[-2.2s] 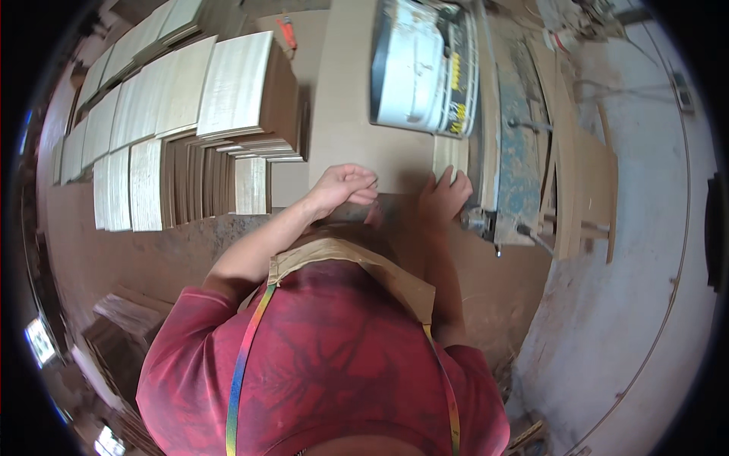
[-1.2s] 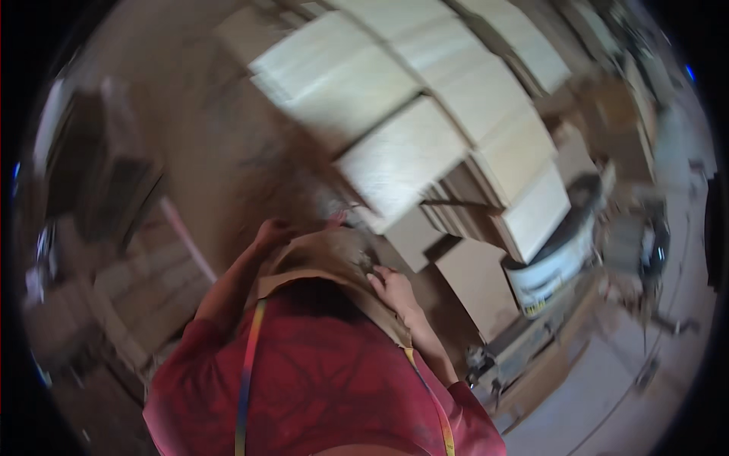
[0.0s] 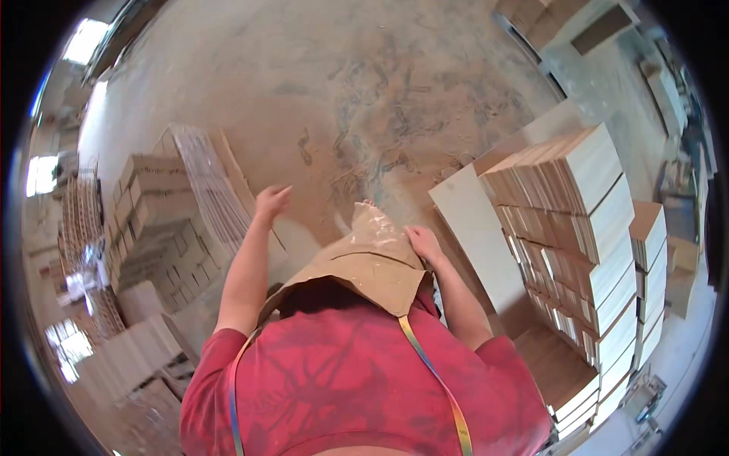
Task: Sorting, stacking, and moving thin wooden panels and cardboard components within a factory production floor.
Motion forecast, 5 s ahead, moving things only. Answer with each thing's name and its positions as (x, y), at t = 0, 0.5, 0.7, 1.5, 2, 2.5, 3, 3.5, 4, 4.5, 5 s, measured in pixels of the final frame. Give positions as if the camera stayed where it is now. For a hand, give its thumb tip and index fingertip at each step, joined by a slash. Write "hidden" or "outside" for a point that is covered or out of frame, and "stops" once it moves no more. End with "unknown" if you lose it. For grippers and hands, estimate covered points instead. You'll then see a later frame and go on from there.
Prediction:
small bunch of thin wooden panels: hidden hidden hidden hidden hidden (667, 335) (667, 335) (669, 340) (660, 332) (657, 321) (645, 315)
left hand: (295, 190)/(294, 194) (269, 181)/(270, 181) (327, 57)/(328, 57) (468, 65)/(467, 67) (554, 127)/(551, 128) (573, 199)/(569, 190) (598, 321)/(598, 315) (610, 304)/(609, 301) (590, 298)/(590, 306) (587, 280)/(586, 286) (577, 290)/(571, 293)
right hand: (407, 232)/(405, 236) (395, 224)/(396, 227) (416, 199)/(416, 203) (473, 218)/(468, 223) (512, 226)/(504, 229) (534, 239)/(529, 242) (563, 327)/(556, 322) (575, 310)/(575, 303) (567, 306)/(567, 310) (571, 307)/(569, 310) (576, 321)/(568, 326)

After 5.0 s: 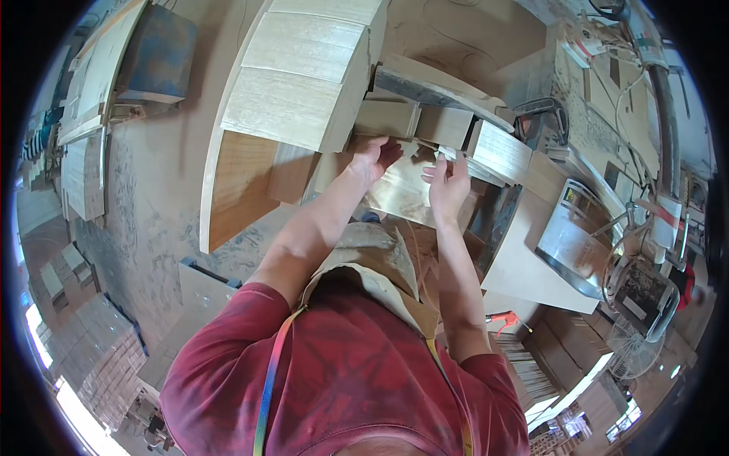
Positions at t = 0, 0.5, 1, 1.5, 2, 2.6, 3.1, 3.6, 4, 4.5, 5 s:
stack of thin wooden panels: (383, 123) (383, 123) (383, 123) (389, 130) (387, 134) (385, 159) (366, 228) (475, 257) (520, 254) (555, 289) (538, 280)
left hand: (388, 134)/(395, 137) (372, 124)/(374, 127) (359, 133)/(369, 144) (366, 119)/(375, 127) (361, 124)/(370, 132) (353, 151)/(368, 153) (352, 221)/(362, 216) (436, 236)/(434, 207) (453, 230)/(492, 172) (447, 234)/(488, 175) (433, 234)/(472, 172)
right hand: (439, 156)/(447, 151) (448, 157)/(451, 160) (408, 160)/(407, 159) (416, 140)/(410, 148) (422, 160)/(410, 157) (427, 173)/(416, 168) (383, 223)/(381, 212) (436, 248)/(477, 214) (477, 247)/(525, 220) (495, 256)/(520, 239) (484, 252)/(497, 224)

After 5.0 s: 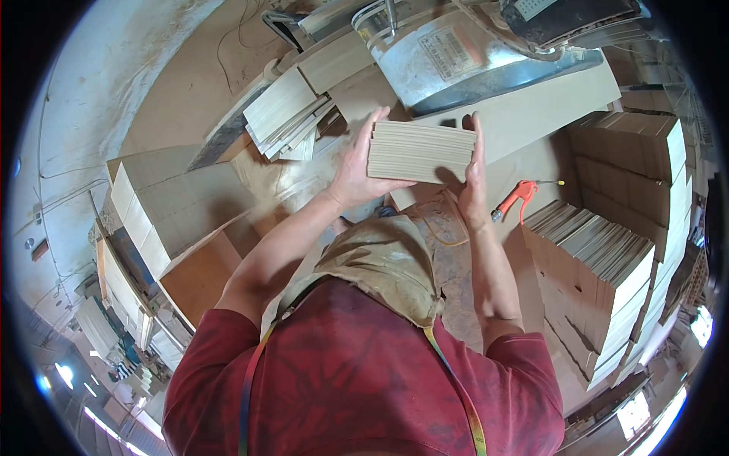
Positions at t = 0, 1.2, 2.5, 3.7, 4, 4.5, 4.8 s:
stack of thin wooden panels: (420, 153) (351, 169) (298, 192) (320, 171) (343, 215) (320, 238) (304, 211)
left hand: (410, 185)/(380, 111) (333, 188)/(350, 146) (318, 196)/(312, 152) (349, 177)/(293, 171) (345, 209)/(342, 205) (318, 210)/(322, 204) (334, 227)/(350, 222)
right hand: (455, 157)/(458, 119) (357, 215)/(382, 122) (363, 186)/(345, 113) (420, 129)/(374, 108) (403, 161)/(387, 158) (363, 192)/(355, 190) (342, 189)/(340, 188)

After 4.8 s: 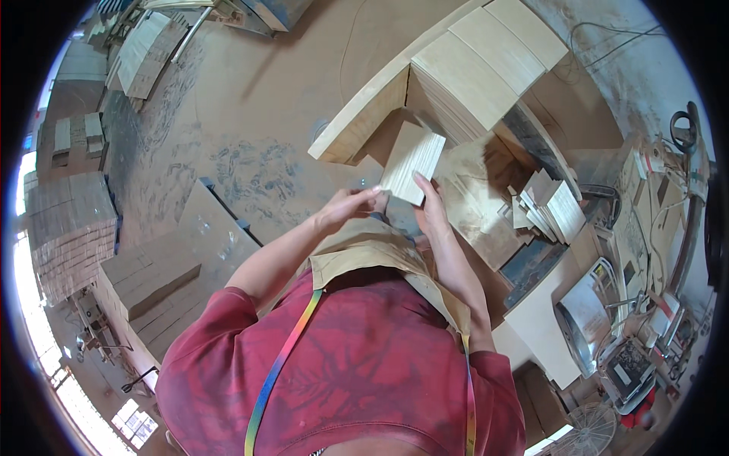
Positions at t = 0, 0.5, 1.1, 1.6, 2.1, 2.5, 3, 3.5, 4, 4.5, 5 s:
stack of thin wooden panels: (411, 164) (397, 140) (391, 129) stops
stack of thin wooden panels: (564, 211) (564, 211) (564, 211) (546, 193) (539, 193) (541, 197) (562, 247) (583, 347) (578, 344) (574, 340) (568, 333)
left hand: (378, 184)/(381, 194) (378, 165)/(379, 163) (383, 200)/(377, 201) (502, 162)/(473, 147) (484, 154)/(458, 128) (478, 154)/(467, 141) (442, 174)/(457, 144) (469, 258)/(523, 226) (455, 243)/(513, 212) (460, 249)/(516, 218) (459, 245)/(517, 219)
right hand: (414, 179)/(407, 172) (403, 157)/(399, 181) (488, 237)/(477, 232) (525, 198)/(506, 194) (509, 205)/(494, 203) (496, 199)/(488, 201) (457, 213)/(475, 206) (464, 278)/(513, 287) (459, 257)/(514, 283) (459, 261)/(512, 282) (459, 260)/(507, 274)

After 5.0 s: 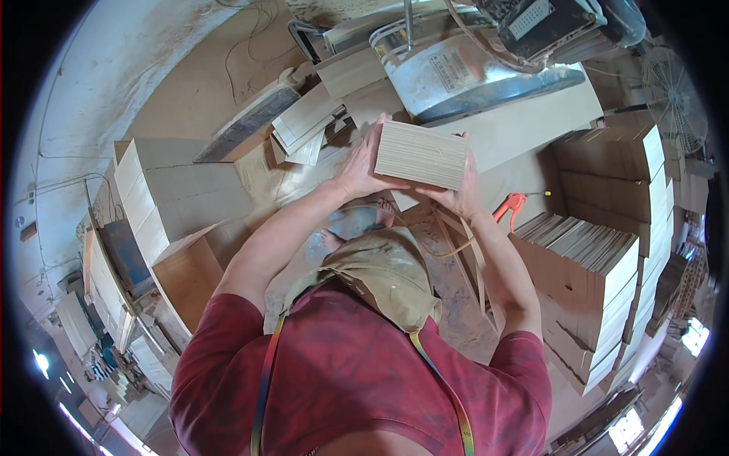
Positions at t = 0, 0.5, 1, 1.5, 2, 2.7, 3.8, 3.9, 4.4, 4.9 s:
stack of thin wooden panels: (421, 155) (408, 152) (325, 197) (288, 233) (282, 261) (247, 301) (279, 263) (277, 267) (263, 303) (302, 241)
left hand: (404, 184)/(387, 117) (393, 184)/(386, 134) (329, 211)/(343, 171) (327, 235)/(327, 187) (339, 249)/(334, 201) unknown
right hand: (420, 187)/(450, 139) (423, 181)/(454, 138) (354, 215)/(363, 145) (337, 231)/(317, 165) (332, 259)/(295, 199) (331, 263)/(291, 206) (340, 199)/(316, 164) (332, 196)/(317, 170) (318, 229)/(306, 210) (364, 162)/(354, 166)

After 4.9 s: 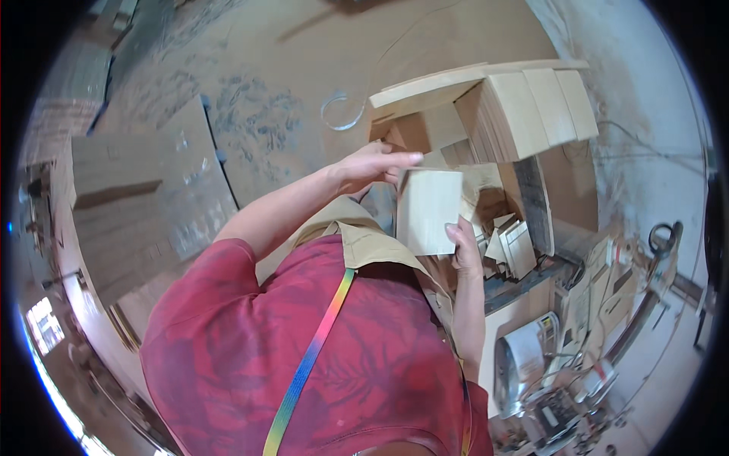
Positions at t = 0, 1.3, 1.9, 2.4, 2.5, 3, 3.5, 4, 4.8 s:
stack of thin wooden panels: (431, 211) (454, 139) (453, 137) (472, 128) stops
stack of thin wooden panels: (514, 247) (514, 247) (514, 247) (514, 247) (514, 247) (486, 235) (481, 224) (467, 214) (472, 211)
left hand: (414, 162)/(409, 167) (433, 162)/(429, 163) (399, 148)/(399, 154) (357, 108)/(357, 120) (339, 141)/(339, 148) (424, 239)/(467, 195) (430, 203)/(457, 164) (459, 194)/(442, 186) (431, 189)/(433, 179)
right hand: (447, 228)/(438, 210) (453, 171)/(441, 168) (438, 133)/(422, 146) (406, 121)/(402, 131) (419, 163)/(416, 164) (469, 258)/(464, 263) (448, 231)/(452, 249) (455, 226)/(442, 240) (442, 216)/(436, 220)

